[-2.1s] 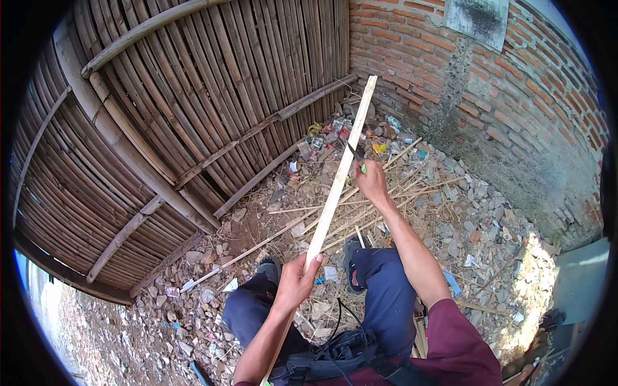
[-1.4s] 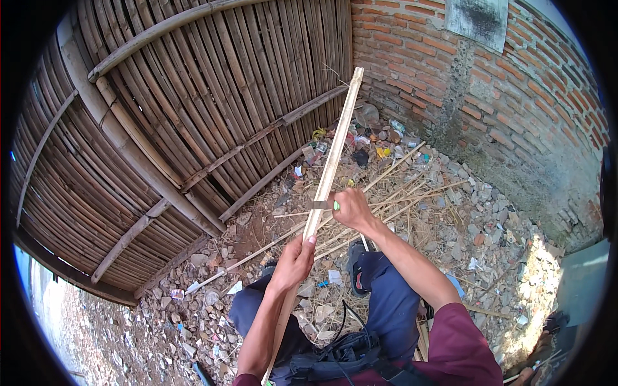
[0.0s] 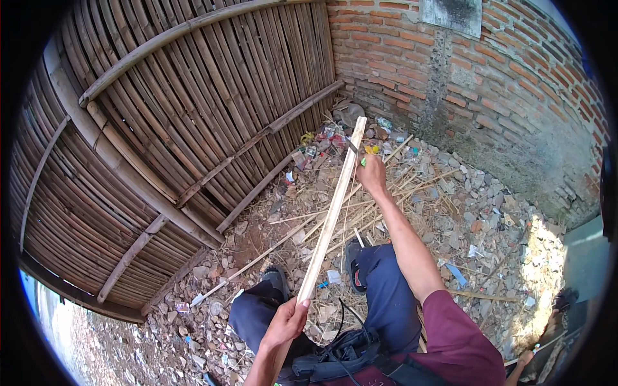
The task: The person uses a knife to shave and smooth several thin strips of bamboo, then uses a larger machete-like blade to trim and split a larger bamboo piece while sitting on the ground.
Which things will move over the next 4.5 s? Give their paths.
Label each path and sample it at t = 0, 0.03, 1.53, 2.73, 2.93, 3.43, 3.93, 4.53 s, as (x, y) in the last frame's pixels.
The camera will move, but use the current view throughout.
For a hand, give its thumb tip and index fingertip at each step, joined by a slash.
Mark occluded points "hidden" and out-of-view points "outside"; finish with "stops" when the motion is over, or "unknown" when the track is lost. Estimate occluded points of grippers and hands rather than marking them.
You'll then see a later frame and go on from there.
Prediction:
long pale bamboo strip: (324, 241) (324, 241) (281, 218) (292, 219) (293, 218) (300, 224) (307, 238) (277, 250)
knife with green handle: (358, 154) (359, 156) (349, 163) (310, 196) (305, 199) (324, 173) (338, 163) (375, 164)
left hand: (307, 301)/(306, 315) (306, 302)/(305, 317) (273, 261)/(277, 277) (294, 222)/(297, 238) (297, 225)/(298, 240) (300, 237)/(302, 252) (302, 281)/(300, 295) (274, 307)/(277, 317)
right hand: (361, 162)/(359, 163) (361, 162)/(359, 162) (333, 160)/(322, 161) (316, 198)/(310, 199) (318, 200)/(311, 202) (329, 181)/(330, 185) (346, 167)/(342, 165) (373, 172)/(363, 172)

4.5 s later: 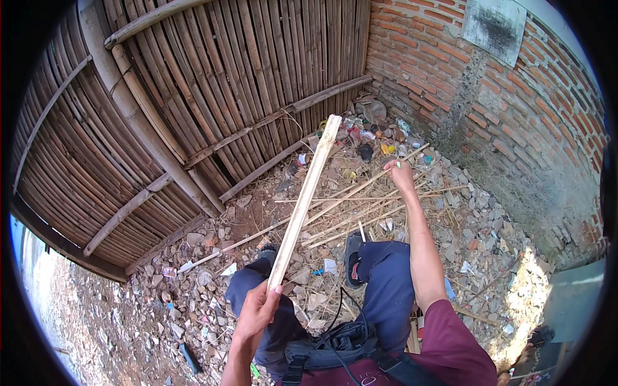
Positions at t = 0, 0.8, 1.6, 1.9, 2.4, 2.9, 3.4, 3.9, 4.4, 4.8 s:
long pale bamboo strip: (295, 228) (309, 213) (313, 209) (312, 209) (311, 208) (324, 233) (325, 250) (317, 228) (321, 226) (318, 222)
knife with green handle: (398, 163) (368, 161) (347, 178) (332, 191) (326, 194) (369, 149) (386, 145) (378, 173) (391, 156) (392, 160)
left hand: (281, 287)/(282, 298) (303, 240)/(296, 251) (317, 220)/(302, 225) (315, 219)/(305, 221) (310, 230)/(299, 228) (316, 267)/(307, 264) (307, 295)/(297, 291) (298, 284)/(293, 294) (302, 283)/(290, 291) (301, 277)/(295, 286)
right hand: (394, 170)/(385, 169) (347, 166)/(342, 166) (349, 186)/(343, 190) (340, 196)/(335, 196) (336, 194)/(332, 195) (374, 155)/(371, 157) (384, 150)/(384, 154) (374, 180)/(364, 182) (383, 145)/(368, 147) (376, 150)/(381, 138)

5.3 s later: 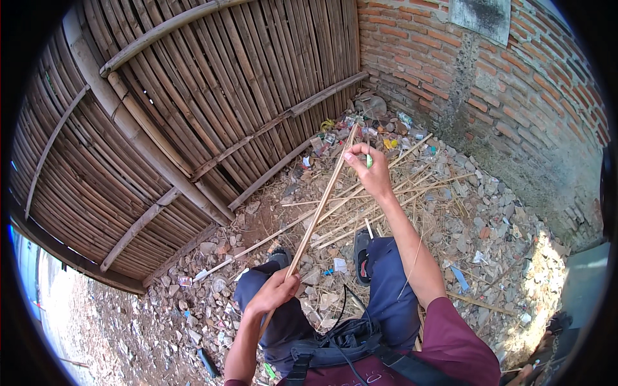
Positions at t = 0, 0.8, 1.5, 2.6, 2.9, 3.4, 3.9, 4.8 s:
long pale bamboo strip: (312, 224) (302, 216) (266, 211) (203, 152) (101, 214) (190, 217) (251, 222) (356, 208)
knife with green handle: (369, 158) (404, 139) hidden (418, 194) (387, 206) (364, 185) (397, 180) (463, 148)
left hand: (297, 276)/(294, 287) (281, 280)/(278, 289) (251, 280)/(247, 288) (202, 185)/(207, 186) (60, 192)/(66, 182) (89, 285)/(93, 284) (155, 258)/(157, 251) (208, 300)/(161, 255)
right hand: (346, 156)/(346, 156) (393, 131)/(385, 133) (447, 214)/(445, 207) (409, 199)/(396, 194) (378, 209)/(363, 208) (357, 177)/(333, 174) (391, 174)/(376, 146) (461, 133)/(459, 137)

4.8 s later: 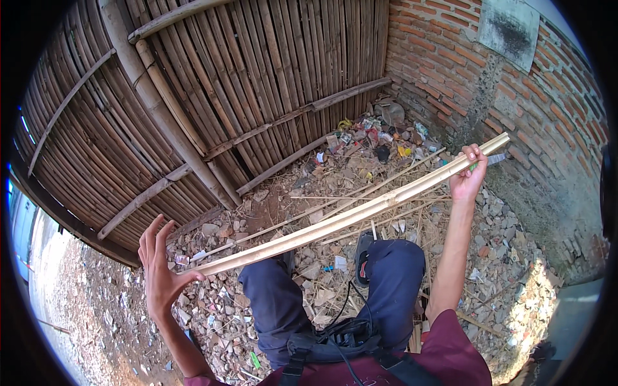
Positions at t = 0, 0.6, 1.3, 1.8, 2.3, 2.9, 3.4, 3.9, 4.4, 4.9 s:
long pale bamboo strip: (372, 207) (381, 206) (356, 151) (368, 134) (368, 136) (349, 148) (355, 163) (365, 163) (336, 148) (345, 130)
knife with green handle: (480, 164) (476, 136) (351, 201) (343, 211) (343, 215) (358, 210) (372, 186) (382, 180) (347, 201) (328, 226)
left hand: (215, 278)/(173, 225) (258, 297)/(256, 303) (326, 231)/(322, 236) (333, 237)/(326, 235) (333, 235)/(330, 234) (322, 208)/(330, 223) (334, 217)/(343, 231) (322, 258)/(328, 255) (334, 245)/(318, 252) (337, 245)/(324, 247)
right hand: (480, 149)/(478, 153) (479, 124)/(469, 119) (357, 201)/(355, 201) (353, 211)/(349, 205) (349, 211)/(349, 212) (355, 206)/(348, 207) (350, 183)/(343, 173) (360, 175)/(355, 166) (349, 202)/(341, 202) (334, 223)/(336, 221)

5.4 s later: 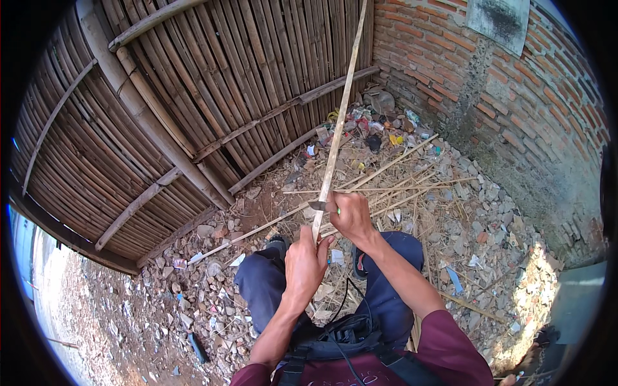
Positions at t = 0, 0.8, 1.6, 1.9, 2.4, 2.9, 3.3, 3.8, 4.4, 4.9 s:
long pale bamboo strip: (341, 121) (367, 129) (355, 147) (359, 156) (356, 175) (351, 177) (349, 185) (348, 169) (325, 165) (313, 175)
knife with green handle: (323, 207) (344, 191) (363, 160) (363, 161) (388, 133) (378, 130) (413, 151) (385, 136) (352, 155) (345, 169)
left hand: (329, 239)/(316, 241) (322, 261)/(309, 260) (301, 283)/(292, 287) (292, 289)/(283, 290) (286, 310)/(278, 312) (277, 314)/(269, 314) (277, 320)/(270, 323) (275, 317)/(274, 326) (251, 272)/(224, 254) (308, 218)/(311, 227)
right hand: (334, 200)/(335, 200) (345, 189)/(349, 191) (371, 162)/(366, 160) (366, 164)/(362, 160) (399, 139)/(397, 136) (386, 135)/(387, 136) (417, 145)/(419, 150) (384, 116)/(362, 122) (337, 147)/(326, 144) (327, 170)/(318, 162)

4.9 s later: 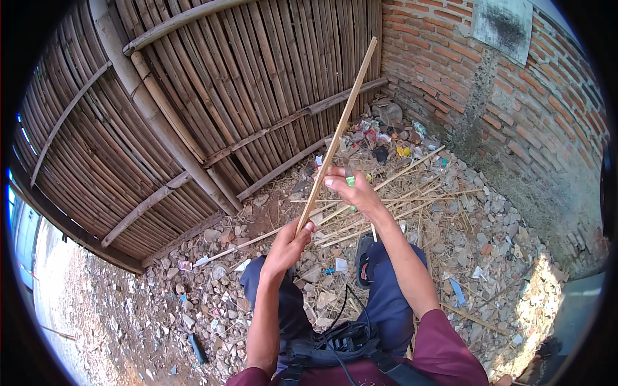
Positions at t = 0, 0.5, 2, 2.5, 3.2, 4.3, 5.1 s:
long pale bamboo strip: (319, 183) (317, 185) (317, 183) (314, 185) (310, 195) (334, 197) (345, 226)
knife with green handle: (350, 179) (326, 184) (318, 189) (319, 190) (335, 199) (345, 176) (411, 124)
left hand: (312, 224)/(315, 233) (307, 221)/(300, 236) (311, 232)/(297, 240) (307, 234)/(295, 241) (299, 248)/(293, 258) (312, 263)/(301, 268) (297, 307)/(286, 312)
right hand: (332, 179)/(324, 172) (336, 183)/(332, 183) (323, 176)/(329, 182) (330, 171)/(334, 179) (340, 190)/(338, 192) (344, 166)/(353, 173) (413, 131)/(414, 131)

